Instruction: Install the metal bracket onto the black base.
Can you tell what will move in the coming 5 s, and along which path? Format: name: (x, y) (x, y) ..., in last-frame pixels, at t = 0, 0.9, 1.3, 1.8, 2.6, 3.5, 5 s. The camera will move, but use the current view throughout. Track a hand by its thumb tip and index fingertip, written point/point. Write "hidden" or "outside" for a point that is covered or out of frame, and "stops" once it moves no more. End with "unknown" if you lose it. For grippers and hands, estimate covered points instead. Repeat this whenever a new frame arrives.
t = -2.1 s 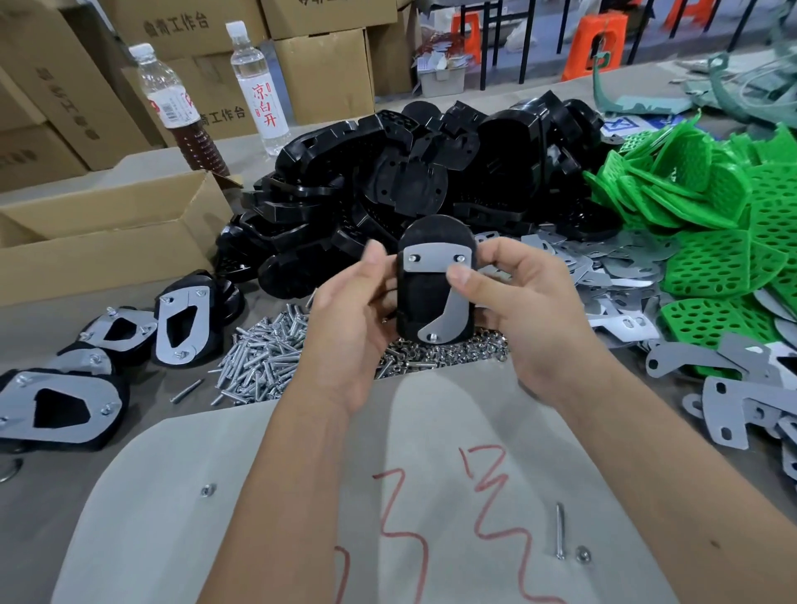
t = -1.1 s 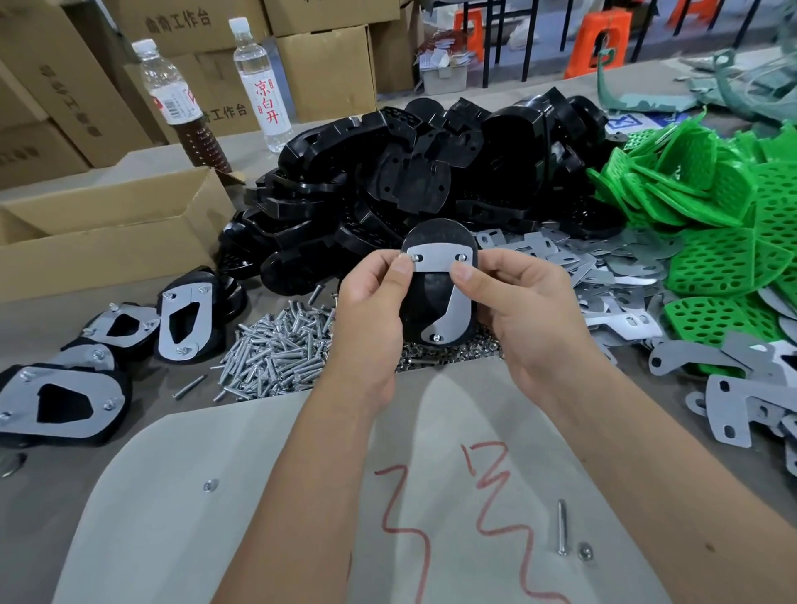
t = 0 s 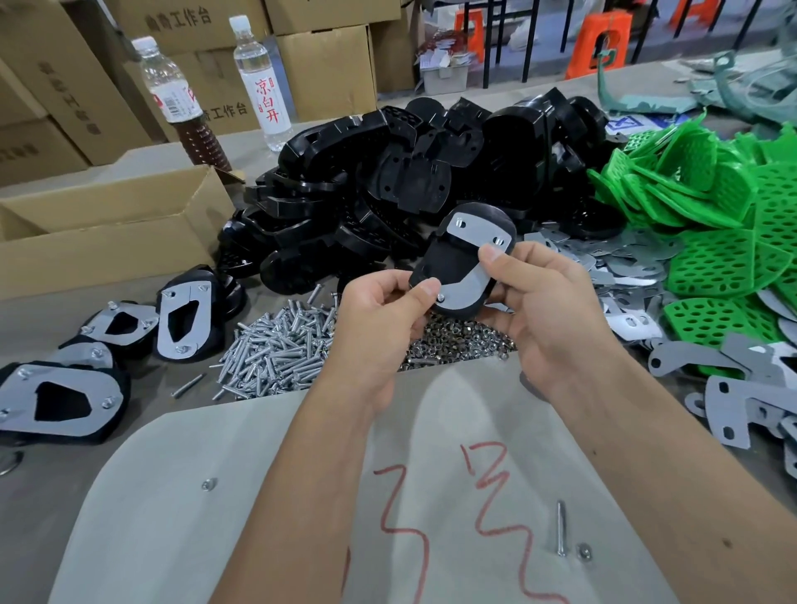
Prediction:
black plastic base with screws and fitted plate: (463, 259) (442, 246) (454, 233) (440, 265) (419, 288) (423, 274) (438, 253)
left hand: (430, 287)/(434, 299) (426, 277)/(420, 267) (437, 269)/(432, 267) (387, 253)/(410, 260) (386, 270)/(399, 275) (383, 258)/(396, 263) (396, 276)/(394, 258)
right hand: (479, 253)/(488, 271) (455, 275)/(451, 277) (464, 264)/(459, 262) (458, 284)/(455, 285) (431, 303)/(445, 308) (440, 290)/(428, 254) (450, 280)/(445, 238)

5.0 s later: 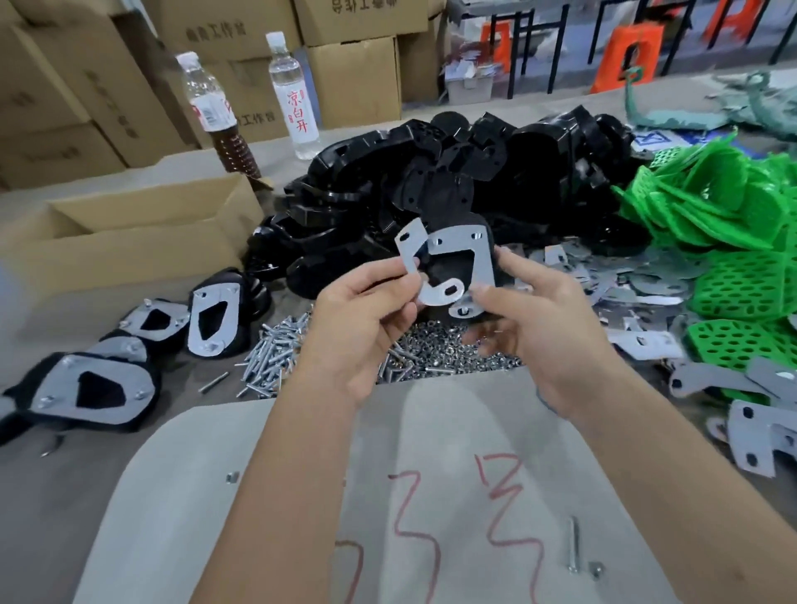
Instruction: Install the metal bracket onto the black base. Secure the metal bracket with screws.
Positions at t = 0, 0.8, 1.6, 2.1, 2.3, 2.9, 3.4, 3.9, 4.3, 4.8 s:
black plastic base with screws and fitted plate: (458, 265) (451, 268) (447, 271) (437, 278) (435, 279) (432, 281) (434, 274) (404, 258) (397, 258) (398, 262)
curved grey metal bracket: (417, 269) (412, 275) (422, 283) (412, 291) (414, 291) (413, 289) (414, 287) (391, 273) stops
small steel nut: hidden hidden hidden hidden hidden hidden hidden hidden (454, 334) (461, 288)
left hand: (416, 286)/(415, 269) (402, 279)/(402, 261) (415, 287)/(406, 274) (405, 280)/(403, 277) (418, 284)/(425, 278) (425, 275)/(429, 285) (440, 303)/(431, 287) (415, 278)/(402, 265) stops
right hand: (469, 292)/(465, 251) (465, 299)/(459, 258) (462, 300)/(456, 256) (456, 305)/(445, 258) (455, 306)/(440, 263) (446, 309)/(433, 267) (455, 297)/(459, 278) (467, 315)/(459, 310) (458, 330)/(462, 332) (458, 289)/(463, 286)

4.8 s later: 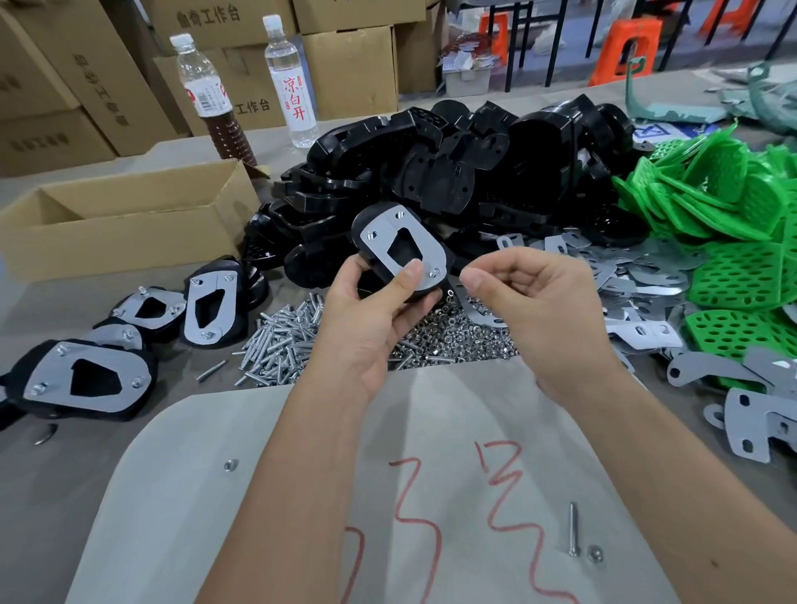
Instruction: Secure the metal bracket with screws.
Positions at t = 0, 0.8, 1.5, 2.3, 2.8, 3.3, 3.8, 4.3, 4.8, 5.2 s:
black plastic base with screws and fitted plate: (400, 249) (421, 254) (424, 259) (431, 260) (414, 258) (420, 256) (418, 244) (425, 245) (420, 250) (423, 255)
curved grey metal bracket: (387, 262) (405, 266) (409, 272) (416, 270) (401, 269) (404, 267) (409, 256) (416, 257) (411, 261) (413, 264)
small steel nut: (463, 275) (447, 289) (449, 295) (447, 298) (447, 283) (446, 288) (450, 276) (458, 270) (450, 268) hidden
left hand: (419, 263)/(403, 249) (441, 296)/(424, 269) (441, 300)/(427, 274) (441, 288)/(435, 271) (428, 283)/(426, 273) (429, 281)/(426, 269) (438, 278)/(424, 254) (447, 269)/(436, 246) (439, 269)/(433, 250) (443, 271)/(440, 251)
right hand: (460, 277)/(465, 273) (452, 294)/(450, 286) (444, 302)/(451, 290) (441, 293)/(465, 292) (448, 290)/(463, 292) (446, 281)/(472, 306) (458, 282)/(451, 277) (462, 266)/(467, 272) (458, 272)/(449, 254) (463, 272)/(456, 254)

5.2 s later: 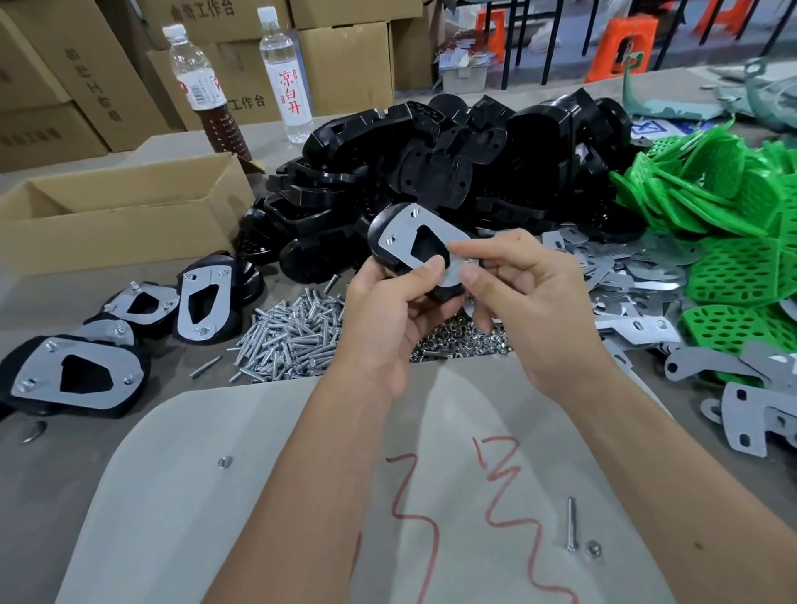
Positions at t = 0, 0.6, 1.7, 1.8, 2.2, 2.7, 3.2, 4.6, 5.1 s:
black plastic base with screws and fitted plate: (421, 249) (417, 245) (427, 245) (428, 246) (424, 242) (410, 244) (426, 235) (433, 261) (450, 275)
curved grey metal bracket: (411, 258) (409, 253) (418, 255) (419, 256) (416, 252) (405, 255) (427, 246) (419, 272) (436, 286)
small steel nut: hidden hidden hidden hidden hidden (443, 282) hidden (455, 290) (477, 313)
left hand: (441, 266)/(438, 245) (439, 264)/(433, 246) (444, 261)/(435, 246) (444, 261)/(438, 248) (441, 261)/(433, 246) (428, 265)/(420, 251) (454, 263)/(436, 242) (404, 250)/(418, 246) (433, 269)/(441, 275)
right hand: (461, 266)/(455, 247) (462, 265)/(453, 255) (463, 256)/(480, 276) (463, 253)/(480, 270) (463, 262)/(470, 272) (451, 274)/(456, 280) (477, 253)/(489, 291) (489, 253)/(491, 244) (484, 255)/(489, 241)

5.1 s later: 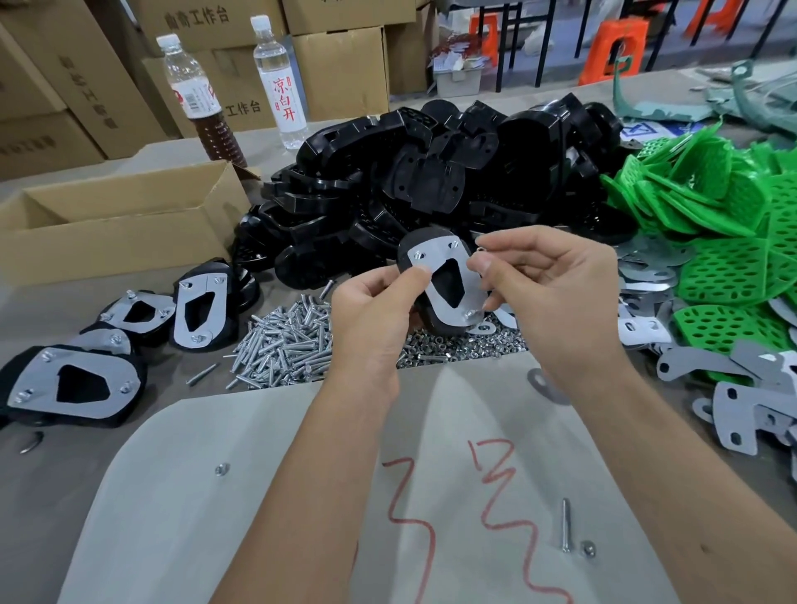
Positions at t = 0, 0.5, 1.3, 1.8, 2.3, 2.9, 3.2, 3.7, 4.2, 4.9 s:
black plastic base with screws and fitted plate: (443, 279) (454, 279) (448, 250) (441, 248) (443, 249) (447, 254) (439, 258) (448, 262) (449, 260) (443, 257)
curved grey metal bracket: (430, 290) (449, 297) hidden hidden hidden hidden hidden hidden hidden hidden
small steel nut: (479, 250) (465, 251) (460, 249) (458, 252) (468, 243) (471, 247) (458, 256) (464, 251) (471, 246) (461, 252)
left hand: (426, 274)/(435, 280) (449, 271)/(444, 270) (463, 256)/(446, 252) (449, 260)/(435, 248) (453, 258)/(431, 254) (459, 261)/(444, 257) (454, 267)/(439, 260) (460, 277)/(444, 268) (463, 272)/(447, 264) (454, 272)/(442, 257)
right hand: (476, 260)/(480, 246) (470, 258)/(466, 245) (474, 251)/(464, 249) (460, 259)/(463, 249) (471, 247)/(463, 268) (480, 245)/(472, 271) (466, 263)/(466, 279) (476, 242)/(480, 289) (477, 247)/(480, 277) (468, 258)/(468, 271)

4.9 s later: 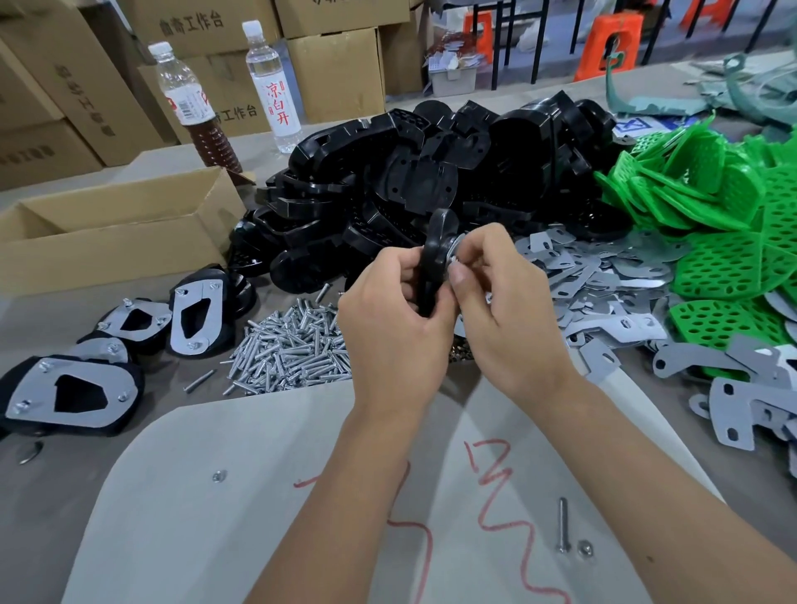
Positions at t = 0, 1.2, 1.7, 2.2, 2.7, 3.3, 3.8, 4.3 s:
black plastic base with screws and fitted plate: (436, 259) (430, 259) (442, 258) (452, 255) (460, 266) (436, 258) (353, 261) (385, 284)
curved grey metal bracket: hidden hidden hidden hidden hidden hidden (339, 268) (366, 290)
small steel nut: hidden hidden hidden hidden hidden hidden (365, 307) (388, 329)
small steel nut: (453, 253) (454, 249) (459, 244) hidden hidden (456, 256) (327, 238) (366, 256)
small steel nut: hidden hidden hidden hidden hidden hidden (420, 332) (449, 270)
left hand: (447, 273)/(434, 259) (445, 270)/(429, 260) (451, 275)/(439, 258) (451, 278)/(446, 258) (466, 285)/(464, 261) (437, 280)/(427, 256) (336, 251)/(336, 259) (388, 266)/(373, 268)
right hand: (460, 259)/(461, 272) (460, 257)/(458, 270) (469, 255)/(467, 273) (479, 238)/(487, 285) (486, 236)/(492, 273) (472, 240)/(477, 297) (416, 329)/(425, 326) (454, 276)/(448, 272)

